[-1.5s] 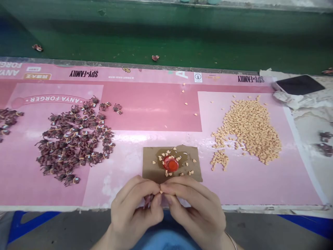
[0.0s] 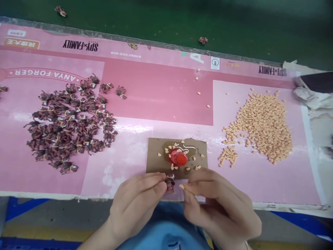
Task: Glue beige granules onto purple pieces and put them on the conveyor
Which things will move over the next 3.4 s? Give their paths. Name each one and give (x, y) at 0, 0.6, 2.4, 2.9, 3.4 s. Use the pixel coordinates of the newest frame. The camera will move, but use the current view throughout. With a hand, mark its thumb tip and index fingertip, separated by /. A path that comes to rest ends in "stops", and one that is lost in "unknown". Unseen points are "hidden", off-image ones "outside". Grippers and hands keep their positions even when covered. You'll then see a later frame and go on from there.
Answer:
purple piece: (170, 183) (172, 179) (143, 41) stops
purple piece: (61, 11) (61, 11) (122, 18) hidden hidden
left hand: (160, 190)/(170, 187) (159, 191)/(171, 186) (125, 30)/(122, 22) unknown
right hand: (189, 182)/(188, 196) (181, 189)/(173, 190) (268, 166)/(262, 164) (247, 158)/(237, 156) (244, 165)/(238, 169)

